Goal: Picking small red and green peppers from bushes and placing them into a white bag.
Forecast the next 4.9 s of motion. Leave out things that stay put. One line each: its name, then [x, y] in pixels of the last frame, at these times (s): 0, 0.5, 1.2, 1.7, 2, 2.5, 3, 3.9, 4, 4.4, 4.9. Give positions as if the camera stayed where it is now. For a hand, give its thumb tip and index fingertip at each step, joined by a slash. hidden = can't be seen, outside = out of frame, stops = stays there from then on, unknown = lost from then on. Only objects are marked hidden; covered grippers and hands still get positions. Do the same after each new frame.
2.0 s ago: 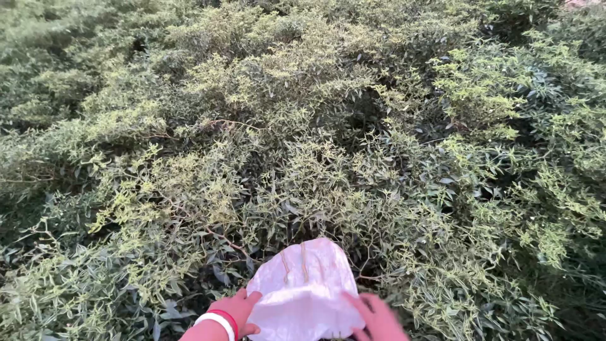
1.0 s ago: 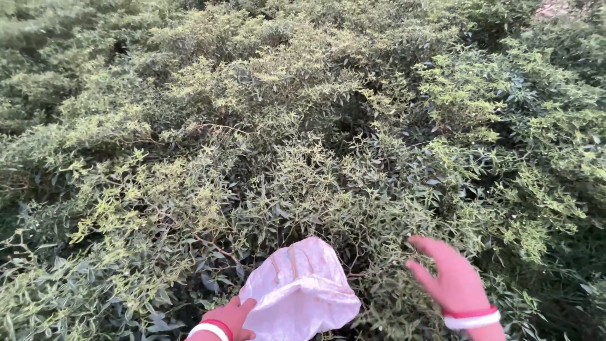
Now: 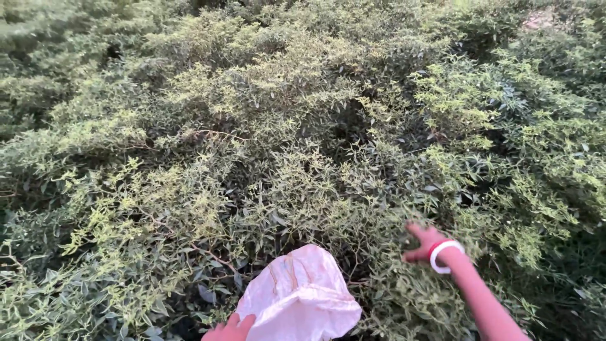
white woven bag: [299, 294] [298, 294] [332, 259] [348, 300] [350, 288] [356, 281] [398, 264] [384, 260] [383, 260] [377, 254] [373, 254]
left hand: outside/[254, 315] [260, 324]/[258, 312] [265, 231]/[269, 213] [294, 270]/[303, 252] [341, 331]/[356, 320] outside/[354, 320] [385, 329]/[375, 285] [329, 316]/[315, 272] [321, 310]/[318, 283] [280, 241]/[283, 241] [275, 252]/[276, 232]
right hand: [404, 259]/[406, 223] [380, 276]/[376, 242] [384, 232]/[390, 217] [390, 300]/[399, 286] [399, 285]/[403, 274] [405, 256]/[409, 245] [467, 263]/[479, 254] [434, 257]/[445, 248] [427, 254]/[441, 245] [425, 262]/[434, 257] [417, 267]/[424, 261]

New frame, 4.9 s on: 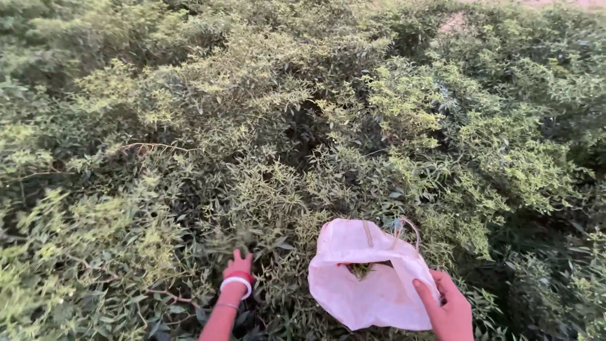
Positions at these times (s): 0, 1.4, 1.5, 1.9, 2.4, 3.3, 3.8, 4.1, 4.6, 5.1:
white woven bag: [370, 275] [369, 267] [368, 267] [366, 272] [376, 281] [373, 284] [371, 284] [368, 284] [340, 266] [337, 269]
left hand: [253, 280]/[251, 256] [276, 240]/[280, 235] [286, 273]/[285, 254] outside outside outside outside outside/[372, 335] [330, 327]/[330, 320] outside/[329, 321]
right hand: [417, 284]/[421, 275] [412, 293]/[416, 286] [412, 291]/[416, 286] [404, 294]/[417, 284] [413, 318]/[426, 293] [408, 315]/[420, 288] [407, 322]/[418, 294] [402, 324]/[412, 297] outside outside

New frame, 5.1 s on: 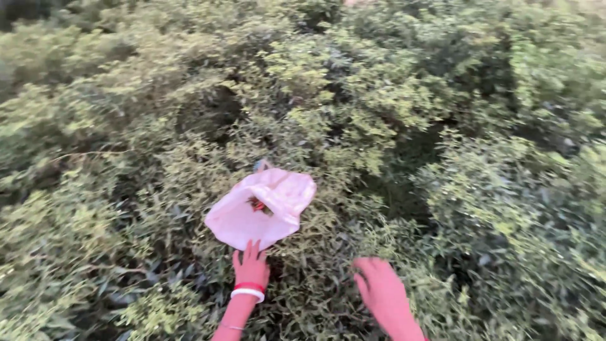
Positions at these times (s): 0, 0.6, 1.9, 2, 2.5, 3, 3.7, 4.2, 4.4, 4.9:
white woven bag: [260, 208] [263, 207] [253, 195] [253, 193] [259, 201] [261, 193] [303, 170] [308, 135] [304, 79] [350, 37]
left hand: [266, 269]/[263, 251] [266, 268]/[265, 251] [255, 245]/[263, 236] [255, 245]/[263, 235] [264, 247]/[268, 241] [276, 233]/[279, 226] [332, 198]/[331, 195] [333, 160]/[331, 158] [319, 99]/[320, 95] [325, 139]/[309, 118]
right hand: [356, 281]/[355, 266] [367, 292]/[361, 280] [359, 211]/[354, 208] [351, 201]/[349, 195] [375, 239]/[371, 235] [376, 200]/[370, 196] [351, 170]/[344, 166] [338, 120]/[333, 119] [328, 60]/[327, 58] [373, 33]/[377, 30]

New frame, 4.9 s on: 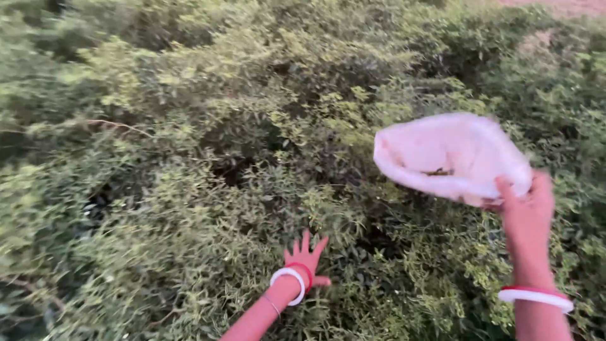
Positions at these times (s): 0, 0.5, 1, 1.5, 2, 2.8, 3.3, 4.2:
white woven bag: [451, 159] [439, 196] [535, 166] [552, 185] [529, 198] [556, 218] [543, 241] [558, 222]
left hand: [329, 281]/[326, 233] [315, 276]/[312, 259] [361, 196]/[347, 178] [309, 250]/[306, 248] [413, 131]/[398, 113] [410, 132]/[408, 121] [427, 171]/[430, 167] [430, 267]/[442, 255]
right hand: [500, 179]/[513, 176] [493, 203]/[494, 200] [603, 175]/[596, 159] outside [601, 214]/[602, 209] outside outside outside

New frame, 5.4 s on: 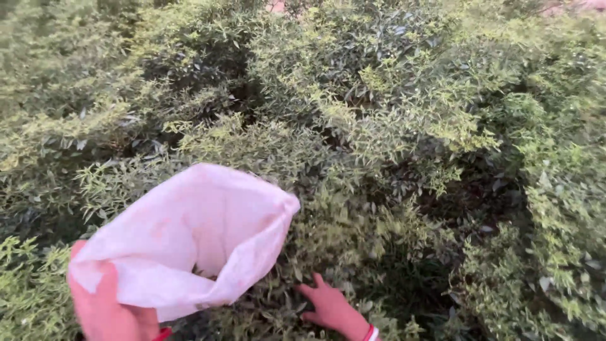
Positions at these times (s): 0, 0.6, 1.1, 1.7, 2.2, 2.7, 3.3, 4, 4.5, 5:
white woven bag: [189, 239] [176, 173] [298, 148] [348, 106] [375, 51] [380, 155] [376, 159] [358, 142] stops
left hand: [109, 268]/[81, 242] [178, 182]/[114, 158] [315, 133]/[279, 106] [377, 43]/[349, 18] [380, 45]/[358, 29] [379, 142]/[364, 126] [261, 193]/[246, 171] [360, 92]/[348, 88] [377, 91]/[371, 81] [388, 83]/[378, 58]
right hand: [305, 319]/[297, 285] [311, 249]/[307, 216] [371, 202]/[366, 186] [467, 168]/[456, 154] [488, 167]/[485, 153] [422, 128]/[436, 105] [415, 122]/[433, 97] [430, 74]/[437, 39] [430, 44]/[427, 47] [415, 53]/[407, 39]

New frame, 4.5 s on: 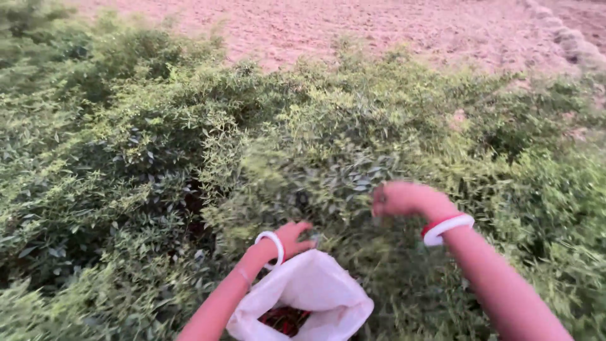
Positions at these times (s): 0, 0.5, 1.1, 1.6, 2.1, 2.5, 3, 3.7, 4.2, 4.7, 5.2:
left hand: [311, 248]/[310, 228] [332, 233]/[326, 195] [314, 240]/[302, 214] [293, 253]/[281, 226] [304, 241]/[297, 211] [306, 242]/[300, 210] [314, 222]/[300, 188] [314, 216]/[300, 185] [311, 221]/[301, 201] [305, 227]/[295, 210] [307, 232]/[301, 219]
right hand: [376, 215]/[376, 211] [370, 202]/[365, 177] [298, 156]/[289, 142] [297, 184]/[296, 183] [339, 161]/[336, 137] [368, 189]/[366, 173] [366, 126]/[367, 103] [357, 128]/[352, 120] [296, 153]/[285, 126] [283, 149]/[271, 127] [285, 195]/[264, 176]

